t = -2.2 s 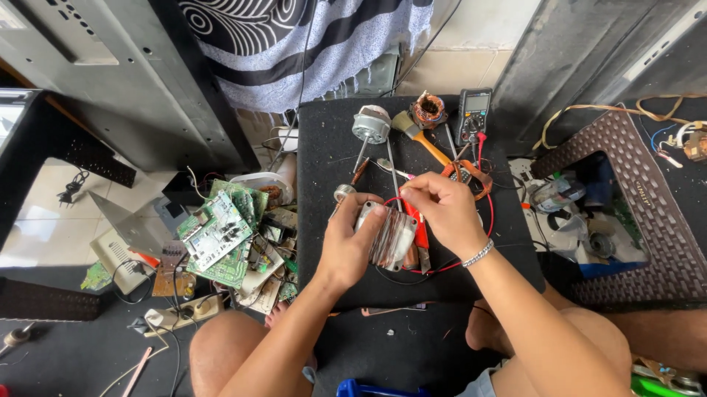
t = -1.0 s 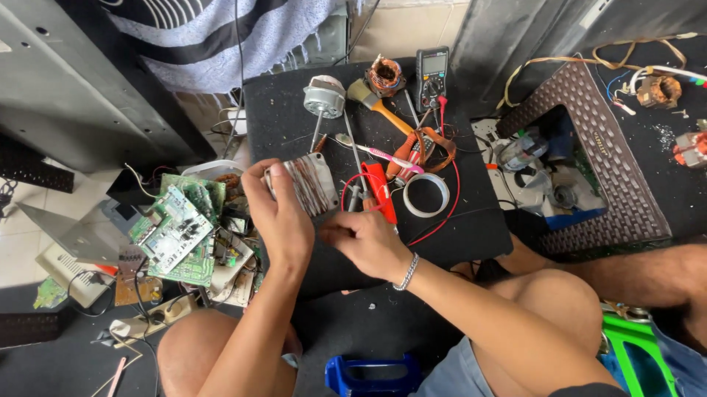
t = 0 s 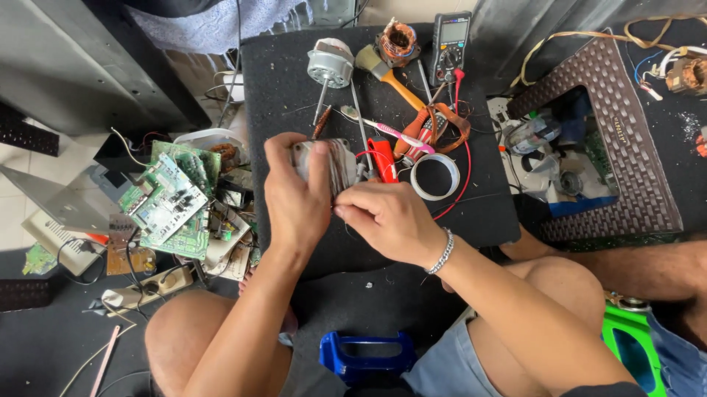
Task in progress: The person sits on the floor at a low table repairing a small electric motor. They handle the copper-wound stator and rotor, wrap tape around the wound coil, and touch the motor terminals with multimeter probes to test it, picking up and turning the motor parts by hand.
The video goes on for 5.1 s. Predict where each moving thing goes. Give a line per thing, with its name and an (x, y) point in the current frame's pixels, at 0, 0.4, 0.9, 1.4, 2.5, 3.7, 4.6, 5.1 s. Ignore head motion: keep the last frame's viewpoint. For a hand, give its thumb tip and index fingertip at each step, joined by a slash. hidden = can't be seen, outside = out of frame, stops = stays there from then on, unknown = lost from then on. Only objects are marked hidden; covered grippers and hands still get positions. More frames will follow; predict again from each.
square stator core wound with copper wire: (328, 167) (366, 200) (332, 159) (337, 149) (338, 128) (356, 180) (330, 189) (317, 199)
left hand: (318, 146)/(300, 139) (325, 160)/(358, 161) (344, 169)/(296, 134) (345, 172)/(321, 135) (326, 131)/(303, 112) (354, 171)/(342, 147) (328, 183)/(307, 175) (314, 191)/(296, 185)
right hand: (342, 202)/(337, 214) (372, 151)/(369, 152) (366, 188)/(354, 190) (360, 192)/(351, 195) (354, 183)/(351, 196) (377, 160)/(374, 160) (444, 94)/(440, 104) (562, 100)/(608, 33)

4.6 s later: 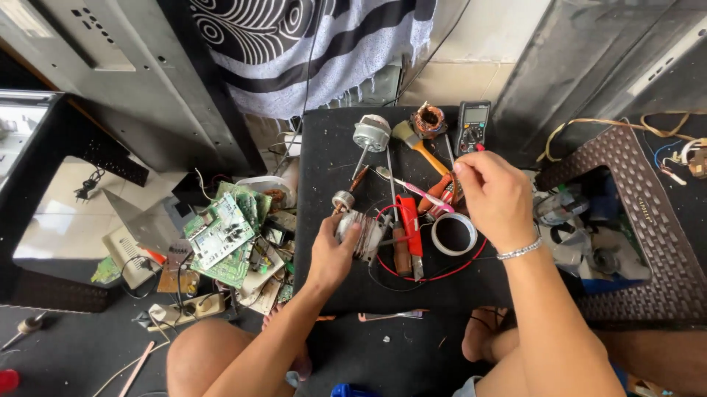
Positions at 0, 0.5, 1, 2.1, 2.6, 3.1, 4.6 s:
left hand: (359, 226)/(342, 218) (346, 232)/(332, 227) (346, 228)/(331, 224) (192, 322)/(165, 309) (206, 386)/(156, 382) unknown
right hand: (459, 165)/(455, 173) (549, 179)/(577, 135) outside/(692, 207) (620, 354)/(616, 339) unknown

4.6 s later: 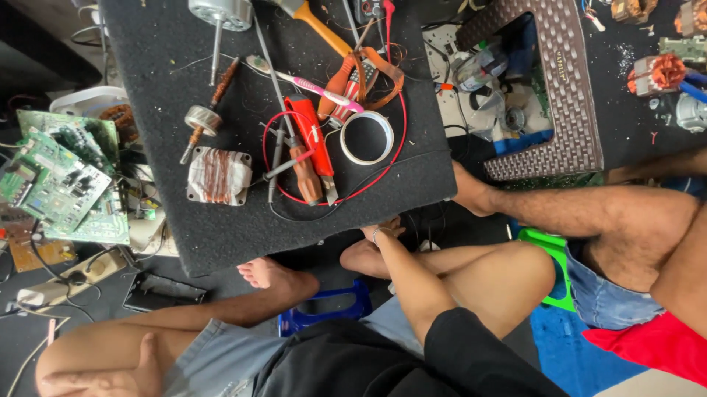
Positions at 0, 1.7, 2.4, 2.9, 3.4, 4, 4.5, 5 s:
thin strand of copper wire: hidden hidden (465, 158) (393, 162) (256, 170) (230, 124) (193, 166) (191, 128)
right hand: (360, 225)/(378, 212) (398, 257)/(383, 255) (496, 166)/(485, 157) (310, 271)/(315, 271) (271, 173)/(266, 173) (286, 81)/(282, 86) (218, 167)/(197, 161) (233, 127)/(220, 122)

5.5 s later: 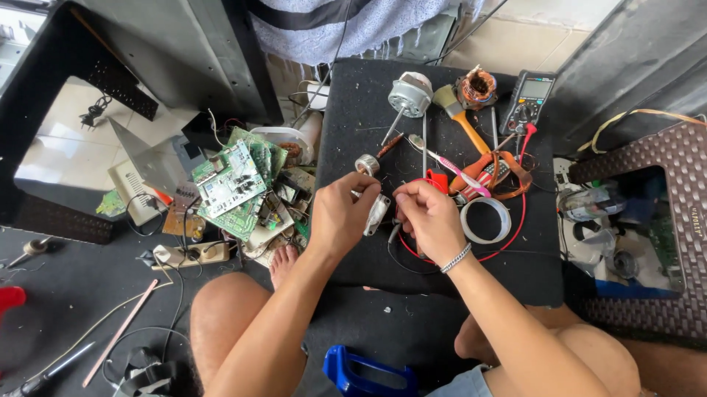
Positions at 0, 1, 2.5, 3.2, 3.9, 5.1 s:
thin strand of copper wire: (387, 191) (392, 191) (386, 187) (384, 184) (382, 185) (384, 177)
left hand: (372, 190)/(375, 185) (385, 193)/(387, 191) (371, 192)/(363, 190) (363, 191)/(358, 189) (364, 188)/(358, 188) (380, 184)/(376, 184)
right hand: (402, 199)/(394, 197) (393, 197)/(385, 198) (411, 196)/(408, 188) (403, 191)/(404, 189) (401, 195)/(403, 189) (388, 175)/(389, 176)

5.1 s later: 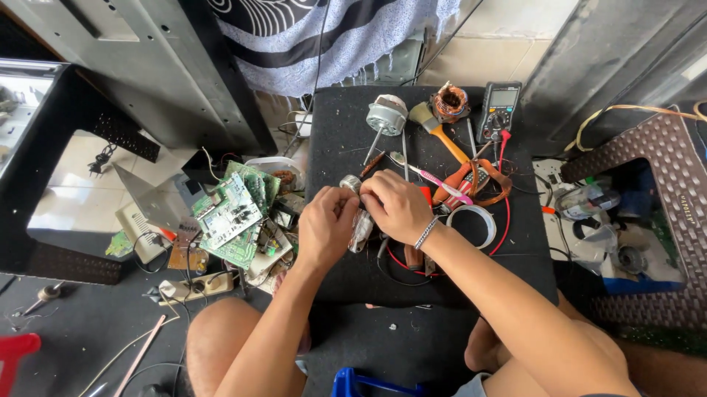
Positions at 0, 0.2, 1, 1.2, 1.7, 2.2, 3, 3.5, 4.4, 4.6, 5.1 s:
thin strand of copper wire: (359, 195) (359, 195) (357, 195) (358, 195) (357, 192) (355, 192) (342, 191) stops
left hand: (356, 202)/(353, 202) (357, 203)/(355, 203) (355, 202)/(352, 203) (356, 203)/(352, 204) (353, 202)/(349, 199) (350, 199)/(348, 198) (344, 198)/(342, 195) (341, 196)/(342, 193) (344, 200)/(344, 196) (344, 202)/(345, 199) (324, 204)/(326, 202)
right hand: (363, 193)/(364, 194) (364, 195)/(363, 201) (362, 196)/(363, 199) (365, 196)/(358, 203) (369, 192)/(366, 201) (358, 191)/(357, 188) (346, 194)/(343, 187) (350, 199)/(342, 179) (353, 196)/(348, 191) (354, 194)/(352, 193) (363, 191)/(364, 191)

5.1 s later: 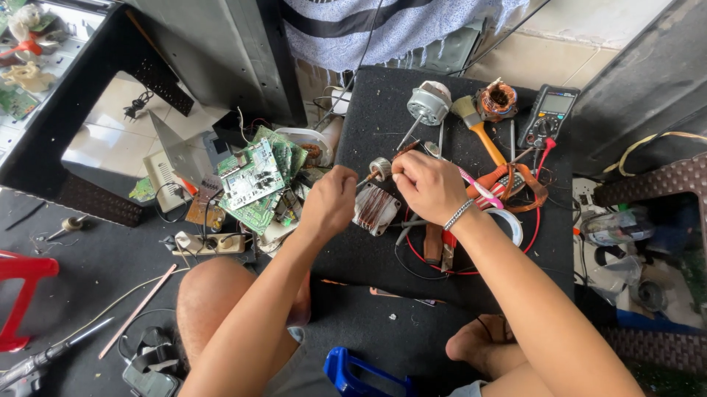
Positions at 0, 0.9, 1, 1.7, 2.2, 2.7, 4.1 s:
square stator core wound with copper wire: (376, 210) (383, 209) (382, 205) (400, 201) (354, 172) (367, 191) (421, 166)
thin strand of copper wire: (378, 174) (400, 182) (400, 176) (423, 159) (415, 195) hidden hidden
left hand: (353, 182)/(354, 180) (384, 207)/(357, 197) (384, 204)/(362, 197) (372, 170)/(389, 172) (325, 148)/(352, 154) (350, 174)/(366, 173) (385, 167)/(389, 154)
right hand: (396, 175)/(397, 175) (417, 165)/(418, 166) (416, 163)/(416, 161) (431, 154)/(429, 154) (456, 200)/(450, 205) (659, 119)/(658, 120) (399, 200)/(443, 135)

